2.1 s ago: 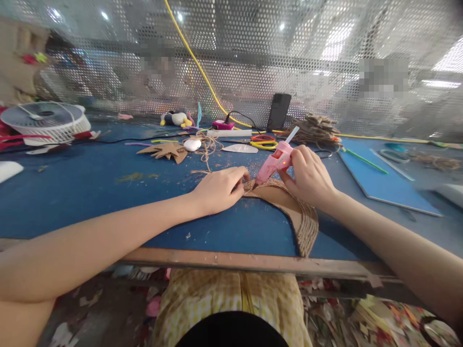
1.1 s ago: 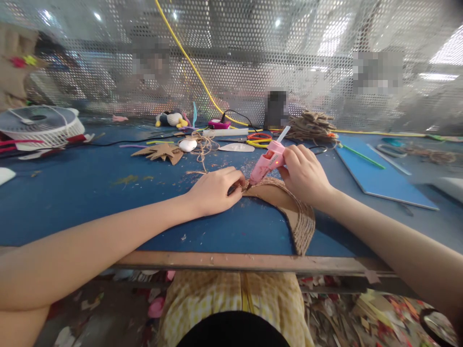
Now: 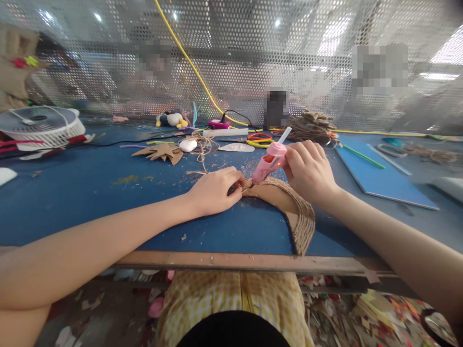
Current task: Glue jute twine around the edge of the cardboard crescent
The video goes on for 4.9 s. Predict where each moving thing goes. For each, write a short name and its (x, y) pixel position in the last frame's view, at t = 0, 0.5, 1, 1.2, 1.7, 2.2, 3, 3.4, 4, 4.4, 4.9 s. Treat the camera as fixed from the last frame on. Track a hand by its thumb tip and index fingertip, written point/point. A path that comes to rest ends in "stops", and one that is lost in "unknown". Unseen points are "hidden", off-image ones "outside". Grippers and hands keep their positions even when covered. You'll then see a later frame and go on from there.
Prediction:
pink hot glue gun: (271, 162) (275, 162) (285, 146) (284, 157) stops
twine-edged cardboard crescent: (289, 204) (290, 204) (291, 207) (291, 207) (292, 213) stops
right hand: (284, 161)/(277, 154) (288, 160)/(275, 147) (287, 158)/(292, 148) (284, 164)/(289, 160) (274, 182)/(261, 188) (271, 191)/(252, 188) (268, 193)/(254, 190) (270, 185)/(256, 185) (270, 185)/(257, 182) (269, 187)/(253, 188) (267, 188)/(254, 190)

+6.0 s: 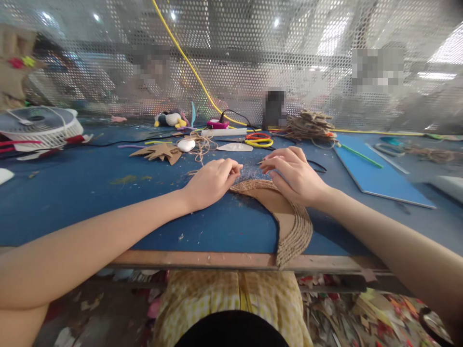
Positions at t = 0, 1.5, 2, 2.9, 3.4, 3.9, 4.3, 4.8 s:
left hand: (237, 174)/(236, 175) (232, 178)/(232, 178) (237, 175)/(235, 175) (233, 172)/(230, 173) (227, 173)/(236, 180) (244, 195)/(248, 181) (243, 194)/(246, 182) (243, 194)/(246, 184)
right hand: (273, 173)/(262, 171) (272, 172)/(265, 165) (271, 172)/(264, 166) (267, 189)/(251, 189) (265, 192)/(249, 190) (264, 190)/(250, 190) (264, 188)/(251, 190) (260, 190)/(254, 187)

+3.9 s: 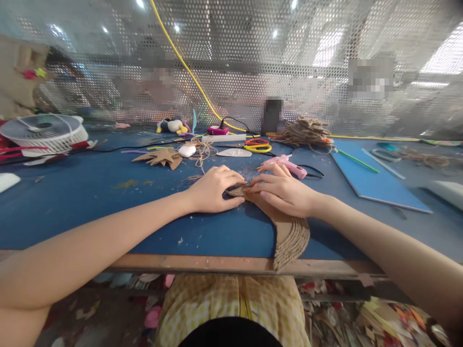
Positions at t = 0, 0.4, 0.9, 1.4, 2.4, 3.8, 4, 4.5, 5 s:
right hand: (261, 194)/(248, 195) (262, 193)/(249, 195) (258, 195)/(252, 192) (261, 188)/(259, 189) (260, 187)/(256, 189) (261, 187)/(254, 191) (255, 189)/(259, 192) (260, 190)/(252, 193) (257, 188)/(254, 190)

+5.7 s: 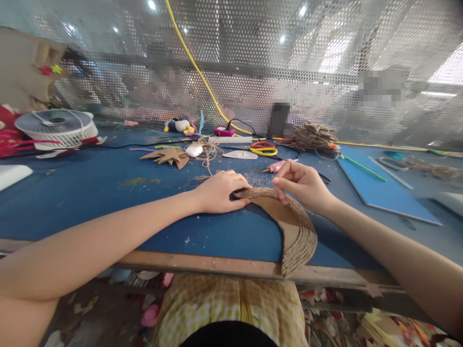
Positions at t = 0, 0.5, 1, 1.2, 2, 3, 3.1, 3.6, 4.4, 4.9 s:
pink hot glue gun: (282, 166) (282, 166) (283, 166) (283, 166) (284, 167) (286, 156) (287, 166) (291, 157) (277, 173) (275, 174)
left hand: (248, 202)/(251, 192) (249, 202)/(251, 191) (248, 201)/(252, 190) (248, 201)/(251, 190) (248, 202)/(251, 191) (247, 204)/(247, 193) (245, 203)/(245, 192) (251, 203)/(247, 191) (243, 193)/(244, 195) (243, 194)/(243, 195)
right hand: (272, 180)/(280, 184) (276, 173)/(272, 173) (276, 171)/(277, 174) (273, 174)/(280, 178) (285, 168)/(282, 164) (298, 161)/(290, 153) (298, 163)/(287, 155) (288, 170)/(297, 160) (280, 179)/(286, 177) (282, 179)/(283, 179)

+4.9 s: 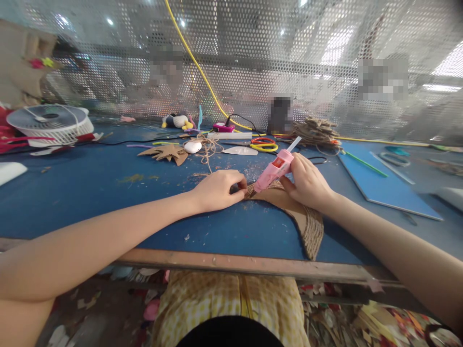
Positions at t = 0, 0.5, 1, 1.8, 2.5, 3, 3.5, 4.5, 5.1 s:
pink hot glue gun: (276, 170) (275, 170) (275, 170) (279, 171) (291, 157) (292, 151) (297, 160) stops
twine-edged cardboard crescent: (298, 209) (298, 209) (298, 209) (298, 208) (298, 206) (297, 205) (299, 209) (287, 180) (256, 141)
left hand: (243, 191)/(243, 192) (243, 190)/(244, 192) (242, 192)/(243, 192) (243, 193)/(243, 194) (247, 196)/(244, 197) (247, 200)/(240, 201) (248, 207)/(237, 206) (257, 188)/(256, 189) (250, 179)/(248, 175)
right hand: (283, 175)/(284, 175) (282, 174)/(284, 176) (284, 171)/(286, 177) (289, 169)/(283, 167) (293, 162)/(294, 142) (291, 163)/(297, 152) (268, 199)/(270, 173) (277, 191)/(272, 158) (276, 178)/(272, 183)

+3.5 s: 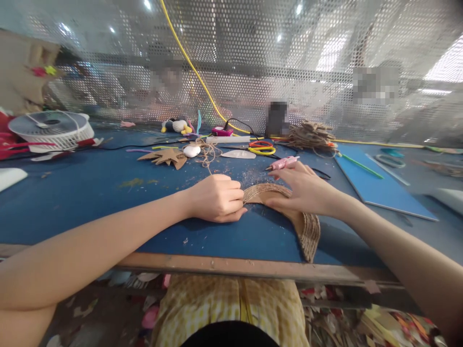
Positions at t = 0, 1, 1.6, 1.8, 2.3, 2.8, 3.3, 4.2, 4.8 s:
twine-edged cardboard crescent: (296, 211) (284, 183) (253, 145) (236, 144) (234, 137) (237, 142) (238, 137) stops
left hand: (246, 210)/(235, 209) (255, 192)/(254, 192) (247, 183)/(245, 178) (249, 186)/(252, 181) (252, 185)/(255, 180) (253, 186)/(253, 183) (255, 189)/(255, 185) (257, 191)/(255, 187) (258, 193)/(254, 189)
right hand: (266, 202)/(267, 176) (275, 194)/(268, 162) (273, 181)/(269, 186) (260, 188)/(249, 184) (261, 183)/(260, 187) (259, 186)/(262, 193) (259, 188)/(261, 196) stops

